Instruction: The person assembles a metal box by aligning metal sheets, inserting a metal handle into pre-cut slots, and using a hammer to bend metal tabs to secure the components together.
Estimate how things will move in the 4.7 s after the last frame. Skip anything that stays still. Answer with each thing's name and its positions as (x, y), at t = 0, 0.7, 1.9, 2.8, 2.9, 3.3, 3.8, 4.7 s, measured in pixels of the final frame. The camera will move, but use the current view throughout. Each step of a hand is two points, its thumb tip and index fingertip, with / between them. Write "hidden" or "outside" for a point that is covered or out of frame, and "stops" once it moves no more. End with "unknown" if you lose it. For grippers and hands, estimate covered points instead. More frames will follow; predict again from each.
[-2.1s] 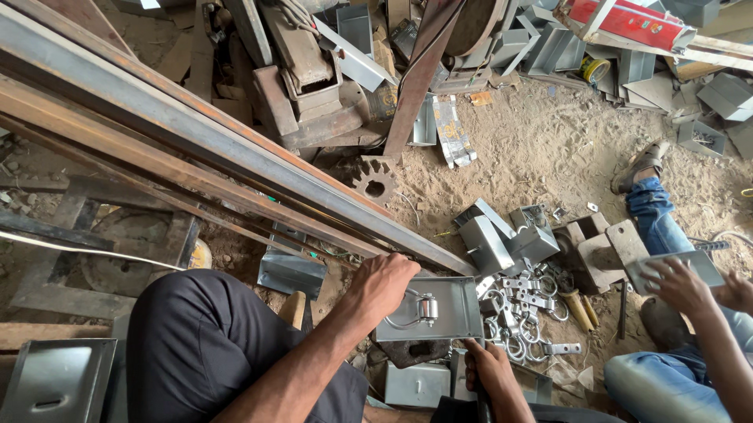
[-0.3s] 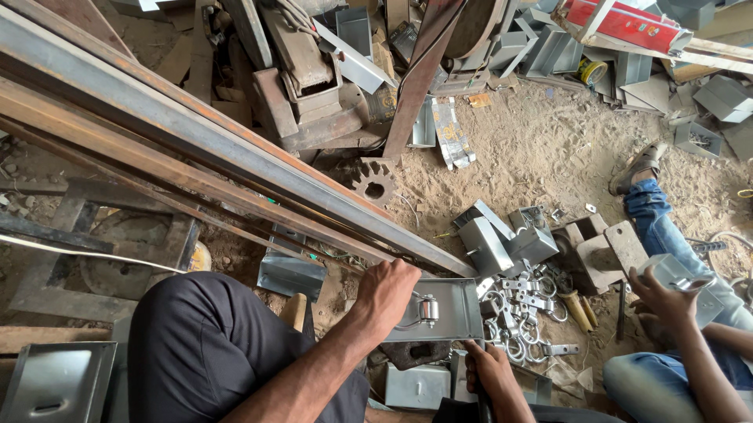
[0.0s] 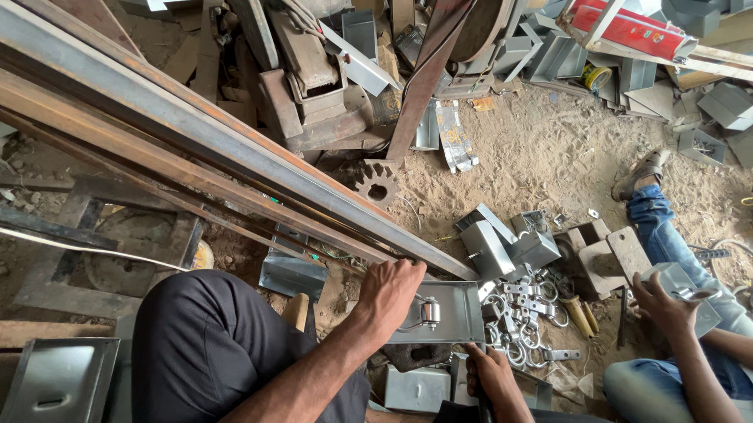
dark metal hammer: (481, 385) (480, 385) (478, 386) (526, 376) (532, 386) (486, 378) (468, 367) (505, 369)
left hand: (397, 283)/(404, 275) (399, 280)/(399, 288) (398, 279)/(396, 289) (396, 276)/(395, 280) stops
right hand: (469, 343)/(473, 361) (469, 343)/(472, 361) (467, 343)/(471, 360) (511, 375)/(505, 380) (506, 385)/(507, 392) (476, 386)/(482, 399) (459, 362)/(453, 382) (497, 332)/(495, 344)

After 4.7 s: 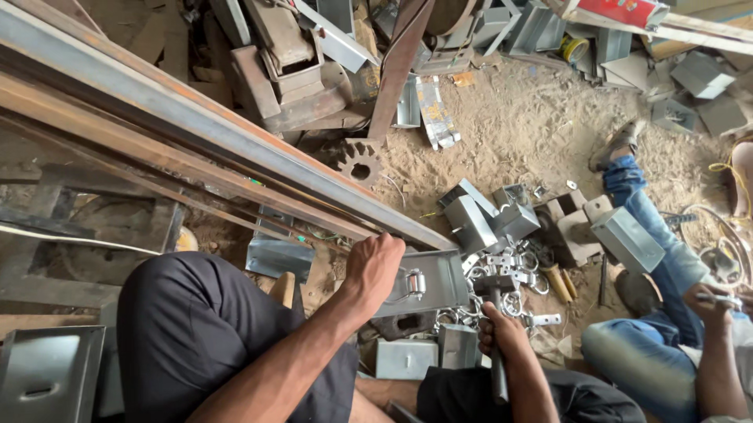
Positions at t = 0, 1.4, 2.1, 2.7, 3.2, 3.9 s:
right hand: (488, 306)/(486, 317) (480, 302)/(477, 315) stops

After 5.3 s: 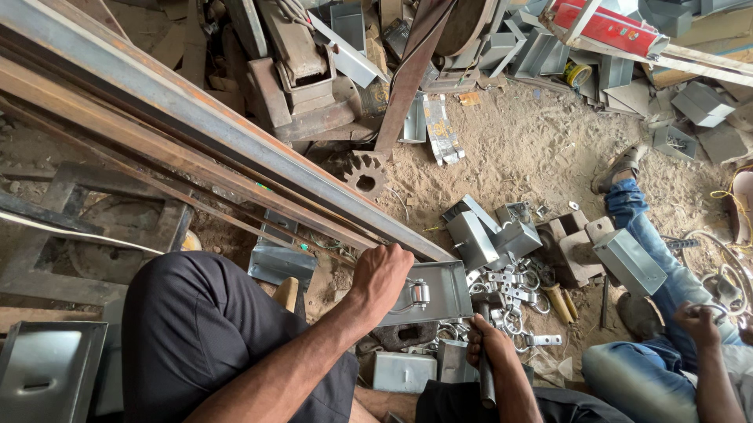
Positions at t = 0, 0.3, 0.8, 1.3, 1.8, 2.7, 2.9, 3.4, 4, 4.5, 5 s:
shallow metal lid with ring handle: (419, 293) (419, 292) (419, 292) (419, 294) (420, 275) (414, 295) (414, 298) stops
left hand: (392, 264)/(390, 271) (392, 264)/(390, 272) (392, 265)/(391, 269) (398, 264)/(394, 268) (386, 250)/(392, 248) (381, 257)/(385, 261) (387, 257)/(385, 266) (382, 264)/(387, 267) (380, 266)/(382, 271) (380, 273)/(384, 271) (379, 273)/(383, 271)
right hand: (477, 315)/(470, 326) (478, 315)/(470, 324) (478, 314)/(471, 323) (478, 316)/(470, 326) (485, 312)/(484, 320) (487, 333)/(491, 345) (478, 331)/(482, 343) (476, 331)/(475, 337) stops

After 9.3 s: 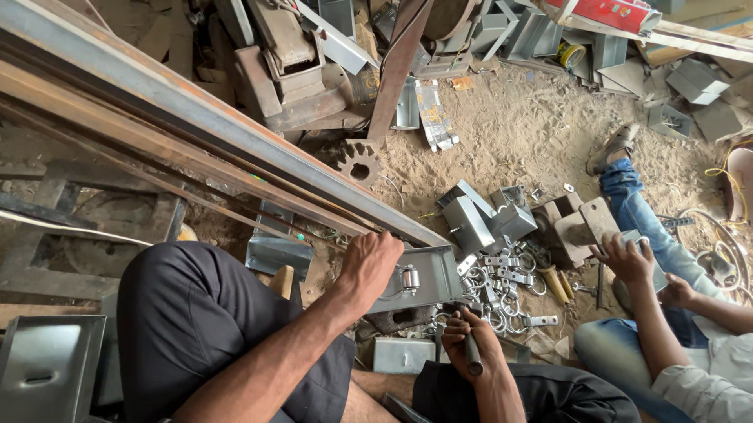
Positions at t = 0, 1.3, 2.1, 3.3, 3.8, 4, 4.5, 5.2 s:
dark metal hammer: (467, 336) (471, 306) (420, 327) (441, 322) (451, 320) (422, 321) (432, 321) (433, 321)
right hand: (465, 307)/(461, 313) (457, 310)/(455, 317) (412, 339)/(433, 318) (431, 335)/(455, 318) (438, 328)/(440, 326) (413, 336)/(432, 318) (421, 334)/(441, 317) (423, 331)/(436, 320)

